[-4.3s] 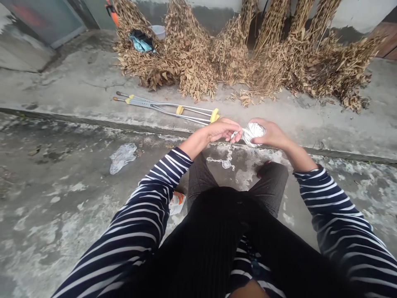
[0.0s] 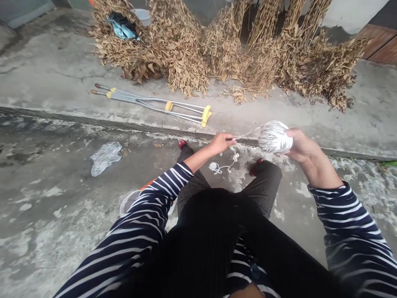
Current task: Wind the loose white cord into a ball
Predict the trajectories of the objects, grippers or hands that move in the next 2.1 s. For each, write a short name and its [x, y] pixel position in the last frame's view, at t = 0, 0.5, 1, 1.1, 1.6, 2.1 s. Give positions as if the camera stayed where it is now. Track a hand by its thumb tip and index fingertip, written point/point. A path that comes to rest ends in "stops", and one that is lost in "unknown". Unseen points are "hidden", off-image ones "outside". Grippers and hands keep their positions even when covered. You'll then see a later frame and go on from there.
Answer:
ball of white cord: [275, 137] [276, 136] [287, 135] [278, 135] [272, 145] [269, 150]
left hand: [238, 144]/[235, 145] [229, 95]/[235, 95] [215, 125]/[218, 128] [217, 107]/[223, 108] [259, 135]/[263, 128] [253, 134]/[249, 136]
right hand: [280, 134]/[274, 136] [280, 136]/[271, 127] [292, 131]/[274, 126] [284, 131]/[267, 126] [275, 142]/[262, 135] [271, 148]/[260, 139]

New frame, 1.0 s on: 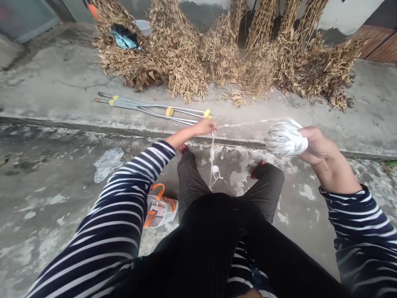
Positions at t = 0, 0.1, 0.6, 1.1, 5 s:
ball of white cord: [286, 138] [277, 138] [272, 148] [268, 153] [274, 133]
left hand: [215, 129]/[218, 131] [216, 112]/[222, 112] [257, 138]/[262, 131] [252, 138]/[248, 140] [250, 142]/[254, 135]
right hand: [290, 134]/[273, 129] [282, 134]/[265, 129] [274, 145]/[260, 138] [270, 151]/[259, 142] [277, 122]/[264, 116]

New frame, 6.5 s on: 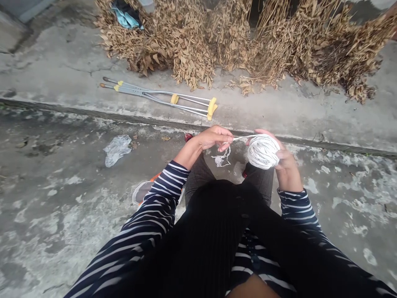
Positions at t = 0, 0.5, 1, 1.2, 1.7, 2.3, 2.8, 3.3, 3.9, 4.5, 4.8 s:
ball of white cord: [263, 151] [262, 153] [269, 143] [271, 142] [272, 147] [274, 145] [277, 144] [278, 143] [273, 150] [273, 160] [267, 162]
left hand: [235, 141]/[232, 144] [238, 142]/[231, 147] [244, 150]/[244, 151] [247, 148]/[245, 150] [242, 140]/[234, 147] [243, 142]/[239, 147] [241, 138]/[241, 137] [245, 146]/[243, 148] [242, 144]/[239, 149] [242, 144]/[237, 149] [239, 137]/[230, 144]
right hand: [273, 154]/[255, 132] [272, 155]/[255, 135] [281, 139]/[267, 127] [283, 138]/[270, 124] [282, 145]/[267, 131] [286, 142]/[269, 128] [288, 142]/[273, 124] [290, 140]/[275, 125] [283, 151]/[265, 135] [288, 159]/[262, 141] [283, 165]/[255, 139]

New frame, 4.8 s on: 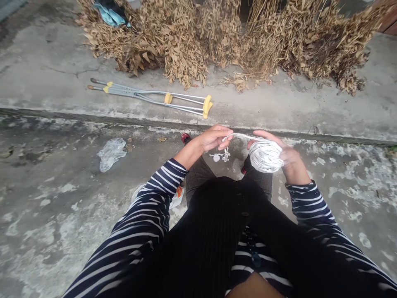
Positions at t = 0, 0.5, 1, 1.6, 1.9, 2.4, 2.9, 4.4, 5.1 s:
ball of white cord: [266, 156] [270, 153] [272, 150] [264, 154] [263, 149] [263, 138] [260, 120] [259, 98] [341, 48]
left hand: [237, 132]/[228, 140] [239, 156]/[231, 156] [241, 138]/[239, 143] [236, 139]/[237, 143] [241, 138]/[242, 142] [249, 152]/[243, 155] [259, 141]/[255, 142] [254, 114]/[251, 120] [227, 149]/[223, 153]
right hand: [281, 157]/[253, 134] [281, 154]/[259, 131] [283, 151]/[261, 132] [274, 158]/[254, 135] [273, 156]/[255, 133] [272, 148]/[261, 122] [264, 133]/[262, 102] [257, 102]/[264, 87] [329, 56]/[353, 40]

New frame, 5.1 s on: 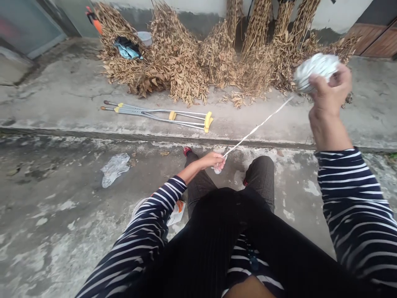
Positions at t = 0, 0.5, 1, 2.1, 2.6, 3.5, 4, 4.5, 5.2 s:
ball of white cord: [316, 72] [336, 56] [373, 24] [272, 120] [310, 127] [283, 112] [270, 118] [269, 116] [312, 79]
left hand: [228, 160]/[224, 163] [201, 96]/[203, 100] unknown

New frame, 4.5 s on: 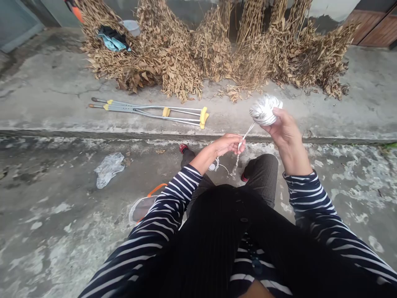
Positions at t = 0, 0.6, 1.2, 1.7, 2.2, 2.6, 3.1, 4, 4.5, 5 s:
ball of white cord: [265, 110] [311, 69] hidden hidden [352, 37] [270, 86] [264, 114] [259, 119] [258, 110] [285, 84]
left hand: [245, 140]/[242, 144] [228, 144]/[225, 148] [192, 74]/[194, 76] [214, 133]/[215, 134] [226, 130]/[231, 129] [253, 110]/[255, 109] [256, 125]/[254, 131] [240, 145]/[242, 147] [239, 161]/[239, 163] [243, 158]/[241, 162]
right hand: [271, 108]/[271, 107] [311, 77]/[319, 71] unknown

